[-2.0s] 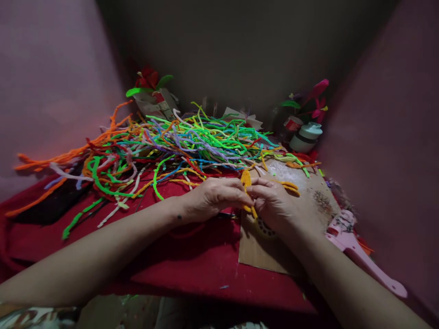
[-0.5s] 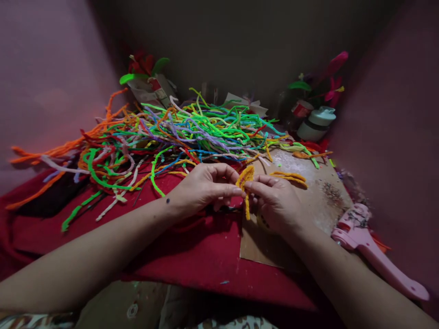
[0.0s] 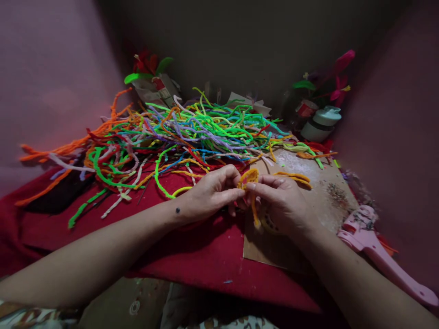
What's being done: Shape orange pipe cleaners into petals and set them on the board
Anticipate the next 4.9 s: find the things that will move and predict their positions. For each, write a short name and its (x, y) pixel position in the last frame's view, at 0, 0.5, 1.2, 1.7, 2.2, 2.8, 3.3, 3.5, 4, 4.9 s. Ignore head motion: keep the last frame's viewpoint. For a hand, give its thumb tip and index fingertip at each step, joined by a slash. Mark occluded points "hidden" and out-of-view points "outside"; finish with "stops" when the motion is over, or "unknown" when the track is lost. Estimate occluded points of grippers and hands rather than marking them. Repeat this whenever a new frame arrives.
looped orange pipe cleaner petal: (250, 179) (252, 185) (249, 175) (251, 175) (251, 176) (247, 179) (249, 188) (252, 188) (246, 190) (240, 183)
left hand: (249, 193)/(241, 189) (246, 203)/(245, 197) (242, 181)/(238, 183) (245, 189)/(243, 192) (246, 191)/(247, 188) (241, 194)/(241, 194) (236, 194)/(237, 199) (228, 197)/(227, 203) (248, 190)/(247, 189) (244, 185)/(242, 185)
right hand: (247, 185)/(249, 195) (247, 182)/(246, 191) (243, 191)/(246, 197) (257, 178)/(261, 181) (249, 184)/(250, 186) (251, 183)/(252, 175) (248, 183)/(248, 187) (251, 182)/(251, 185) (244, 186)/(246, 186) (238, 192)/(235, 202)

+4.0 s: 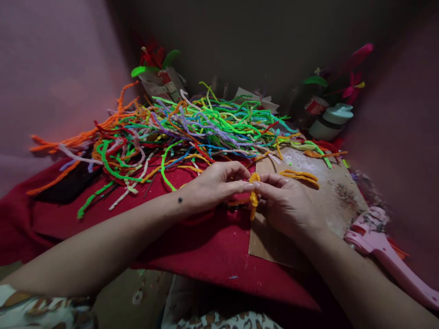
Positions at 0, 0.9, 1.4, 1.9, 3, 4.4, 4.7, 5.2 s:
looped orange pipe cleaner petal: (254, 186) (248, 179) (249, 183) (247, 186) (245, 185) (257, 174) (256, 174) (261, 169)
left hand: (257, 186)/(255, 186) (252, 181)/(250, 182) (254, 182)/(250, 186) (252, 183)/(248, 187) (252, 183)/(250, 187) (256, 193)/(246, 196) (242, 189)/(240, 194) (260, 192)/(261, 193)
right hand: (252, 182)/(253, 182) (246, 188)/(243, 199) (248, 191)/(243, 205) (247, 194)/(243, 206) (243, 197)/(247, 213) (255, 180)/(254, 188) (251, 183)/(255, 192) (256, 180)/(256, 182)

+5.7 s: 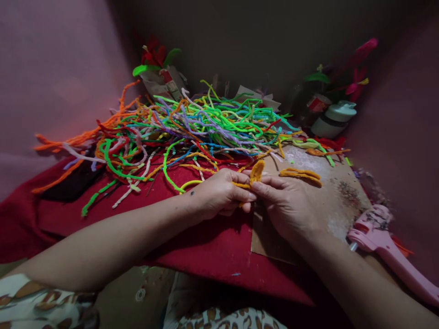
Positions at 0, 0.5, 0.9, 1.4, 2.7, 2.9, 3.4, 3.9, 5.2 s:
looped orange pipe cleaner petal: (256, 174) (254, 174) (250, 180) (251, 179) (265, 168) (266, 168) (264, 173) stops
left hand: (258, 200)/(257, 197) (253, 178)/(250, 174) (251, 183)/(246, 180) (256, 183)/(255, 186) (259, 182)/(258, 194) (257, 179)/(255, 187) (254, 187)/(252, 184) (257, 183)/(254, 181) (249, 182)/(249, 181)
right hand: (252, 184)/(253, 187) (251, 182)/(250, 190) (246, 186)/(245, 199) (245, 189)/(247, 204) (265, 177)/(260, 177) (264, 175)/(261, 173) (261, 177)/(261, 179) (256, 181)/(256, 184) (261, 180)/(262, 186)

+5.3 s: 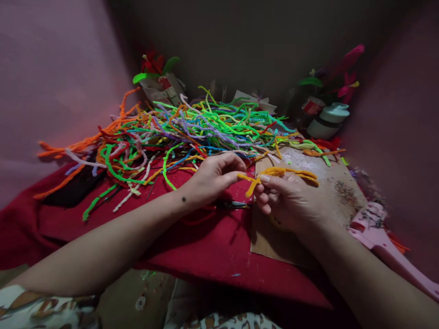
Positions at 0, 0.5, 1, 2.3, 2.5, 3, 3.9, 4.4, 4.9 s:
looped orange pipe cleaner petal: (266, 174) (268, 177) (264, 176) (293, 162) stops
long orange pipe cleaner: hidden hidden hidden (315, 144) (302, 145) (281, 148) (290, 164) (285, 163) (285, 165)
left hand: (246, 176)/(244, 179) (252, 181)/(257, 206) (255, 193)/(246, 203) (291, 157)/(285, 158) (267, 156)/(262, 159) (210, 176)/(212, 176) (231, 187)/(224, 190) (223, 182)/(209, 187) (221, 173)/(212, 178)
right hand: (259, 179)/(260, 186) (258, 181)/(256, 193) (257, 178)/(256, 185) (242, 213)/(249, 229) (251, 196)/(245, 197) (259, 189)/(250, 182) (285, 158)/(276, 166) (302, 150)/(298, 152) (335, 135)/(335, 156)

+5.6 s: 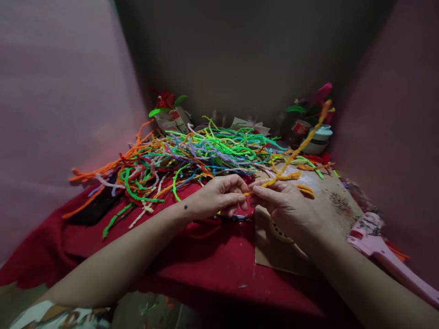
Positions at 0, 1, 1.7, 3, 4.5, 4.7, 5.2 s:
long orange pipe cleaner: (283, 170) (287, 180) (288, 185) (307, 192) (311, 190) (308, 190) (272, 184)
left hand: (250, 197)/(248, 195) (240, 195)/(242, 197) (242, 199)/(245, 193) (241, 197)/(242, 203) (252, 206)/(252, 204) (249, 207)/(248, 209) (248, 211)/(248, 216)
right hand: (255, 189)/(253, 188) (262, 190)/(260, 192) (259, 193)/(261, 193) (252, 200)/(249, 200) (256, 201)/(255, 202) (254, 203)/(254, 204) (252, 198)/(254, 201)

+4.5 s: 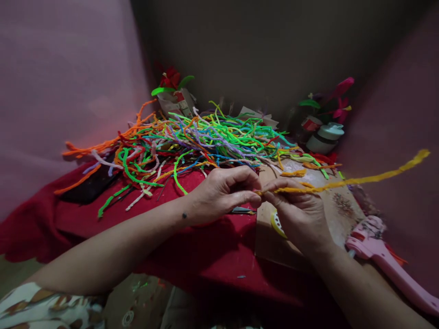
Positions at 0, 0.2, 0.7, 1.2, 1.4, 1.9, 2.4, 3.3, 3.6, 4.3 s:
long orange pipe cleaner: (331, 186) (327, 186) (284, 177) (283, 179) (297, 168) (284, 182) (292, 186) (286, 183) (286, 184) (290, 180)
left hand: (261, 198)/(261, 196) (258, 199)/(256, 201) (256, 203)/(254, 208) (258, 246)/(262, 250) (260, 238)/(260, 246) (263, 201)/(260, 199) (259, 198)/(257, 201) (255, 205)/(254, 204) (260, 208)/(260, 208) (251, 203)/(248, 209)
right hand: (265, 193)/(264, 194) (263, 195)/(263, 196) (261, 190)/(263, 193) (277, 181)/(283, 184) (288, 172)/(292, 175) (275, 187)/(276, 188) (264, 194)/(261, 197) (263, 193)/(264, 200) (264, 194)/(263, 202) (272, 184)/(276, 192)

